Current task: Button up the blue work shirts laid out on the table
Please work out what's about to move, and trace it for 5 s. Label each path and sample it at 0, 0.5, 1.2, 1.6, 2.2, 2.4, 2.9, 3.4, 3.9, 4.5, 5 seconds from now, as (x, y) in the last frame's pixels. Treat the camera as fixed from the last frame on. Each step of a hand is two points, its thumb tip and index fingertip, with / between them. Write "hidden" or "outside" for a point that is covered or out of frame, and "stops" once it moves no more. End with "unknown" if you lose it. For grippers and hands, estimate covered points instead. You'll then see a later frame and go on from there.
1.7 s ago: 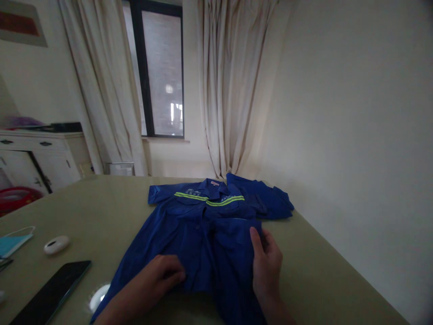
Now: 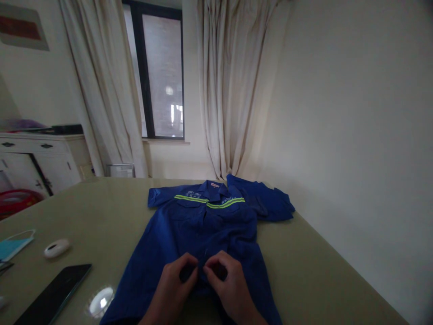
left hand: (199, 268)/(201, 269) (204, 263)/(204, 263) (203, 262)/(199, 264) (204, 267)/(200, 267) (203, 265)/(202, 260) (202, 263)/(200, 260) (202, 265)/(196, 259) (203, 262)/(197, 261) (202, 261)/(195, 265) (201, 261)/(194, 255) (135, 317)/(146, 299)
right hand: (206, 268)/(205, 271) (207, 272)/(204, 275) (208, 273)/(203, 277) (207, 285)/(200, 283) (200, 280)/(207, 275) (204, 282)/(204, 277) (196, 287)/(201, 289) (193, 278)/(205, 285) (197, 278)/(203, 284) (207, 262)/(207, 269) outside/(262, 305)

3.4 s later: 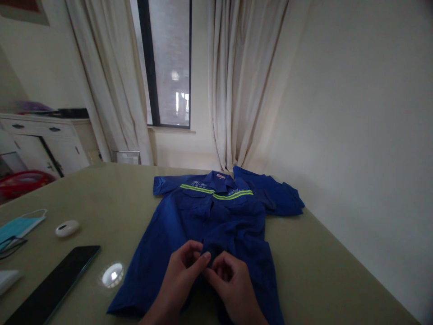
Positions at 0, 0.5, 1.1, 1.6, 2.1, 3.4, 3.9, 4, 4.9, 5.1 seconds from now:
blue work shirt with neon stripes: (209, 224) (209, 225) (210, 228) (211, 231) (215, 245) (215, 231) stops
left hand: (211, 254)/(204, 251) (210, 252)/(203, 254) (209, 252)/(201, 245) (143, 298)/(153, 282) (140, 322)/(146, 311) (213, 248)/(216, 251) (214, 248)/(221, 248) (214, 247)/(220, 247) (221, 255)/(224, 243) (220, 259)/(228, 244)
right hand: (201, 269)/(213, 275) (205, 268)/(211, 274) (215, 253)/(215, 260) outside/(270, 299) outside/(284, 298) (226, 246)/(224, 236) (230, 248)/(226, 239) (230, 247)/(227, 236) (233, 246)/(230, 223) (231, 252)/(228, 223)

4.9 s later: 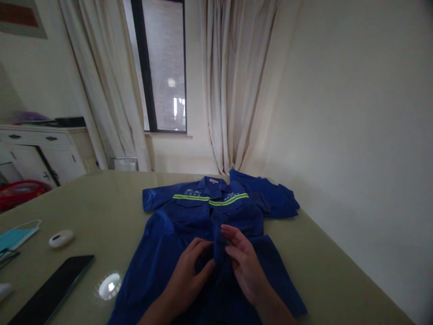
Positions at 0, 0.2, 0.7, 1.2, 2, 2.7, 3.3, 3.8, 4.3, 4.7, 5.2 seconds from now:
left hand: (214, 260)/(217, 248) (214, 264)/(222, 249) (209, 244)/(214, 245) (207, 261)/(214, 258) (209, 264)/(212, 270) (206, 266)/(212, 261) (205, 263)/(211, 266) (206, 262)/(211, 267) (203, 261)/(207, 267) (204, 258)/(210, 262) (210, 253)/(206, 253)
right hand: (226, 250)/(223, 228) (224, 257)/(221, 228) (218, 254)/(219, 254) (225, 250)/(228, 259) (218, 265)/(215, 263) (217, 258)/(219, 262) (218, 261)/(212, 261) (215, 254)/(218, 261) (213, 261)/(210, 263) (212, 261)/(210, 258) (212, 256)/(210, 261)

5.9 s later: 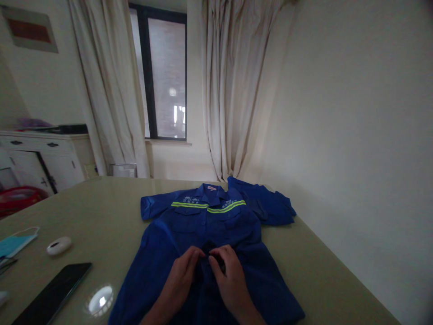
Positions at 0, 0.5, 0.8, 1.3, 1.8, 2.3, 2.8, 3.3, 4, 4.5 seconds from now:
blue work shirt with neon stripes: (206, 242) (205, 255) (206, 250) stops
left hand: (198, 250)/(204, 257) (196, 282)/(200, 269) (201, 247)/(200, 244) (196, 264)/(201, 263) (202, 255)/(209, 260) (203, 254)/(207, 258) (201, 260)/(215, 247) (199, 247)/(200, 238) (203, 261)/(209, 263) (203, 257)/(209, 256)
right hand: (211, 256)/(208, 256) (206, 256)/(212, 240) (222, 249)/(218, 240) (216, 245)/(217, 252) (216, 245)/(214, 251) (210, 257)/(209, 248) (211, 253)/(209, 246) (211, 256)/(215, 259) (217, 259)/(215, 259) (209, 256)/(207, 265)

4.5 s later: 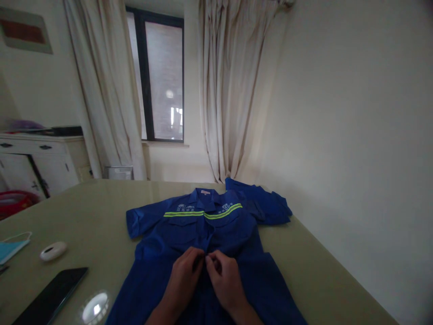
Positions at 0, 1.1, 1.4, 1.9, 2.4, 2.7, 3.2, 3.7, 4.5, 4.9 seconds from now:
blue work shirt with neon stripes: (204, 251) (205, 251) (205, 253) (205, 253) (205, 253) (206, 253) (205, 253) (203, 263) (204, 257) (204, 257)
left hand: (201, 259)/(208, 258) (203, 255)/(207, 254) (202, 257)/(207, 255) (206, 253)/(206, 254) (206, 256)/(208, 256) (207, 257)/(213, 251) (195, 248)/(200, 241) (191, 274)/(193, 253) (200, 239)/(204, 243) (202, 239)/(206, 241)
right hand: (207, 257)/(206, 266) (210, 253)/(207, 257) (210, 255)/(206, 255) (208, 258)/(208, 258) (209, 254)/(209, 256) (209, 248)/(210, 254) (214, 256)/(206, 243) (228, 276)/(218, 273) (209, 235)/(207, 233) (211, 236)/(210, 236)

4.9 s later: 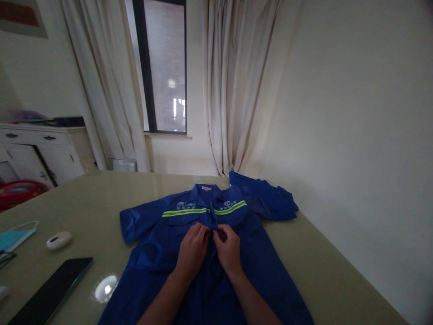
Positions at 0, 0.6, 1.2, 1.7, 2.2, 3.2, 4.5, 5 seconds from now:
blue work shirt with neon stripes: (208, 251) (207, 252) (207, 252) (208, 251) (206, 249) (211, 266) stops
left hand: (206, 233)/(209, 235) (204, 234)/(210, 237) (208, 231)/(208, 234) (208, 235)/(210, 229) (203, 227)/(208, 227) (199, 278)/(203, 262) (205, 230)/(209, 233) (207, 232)/(210, 236)
right hand: (215, 230)/(214, 230) (210, 234)/(207, 235) (211, 234)/(209, 236) (212, 230)/(210, 232) (214, 229)/(210, 229) (228, 273)/(225, 257) (214, 229)/(211, 229) (215, 232)/(211, 231)

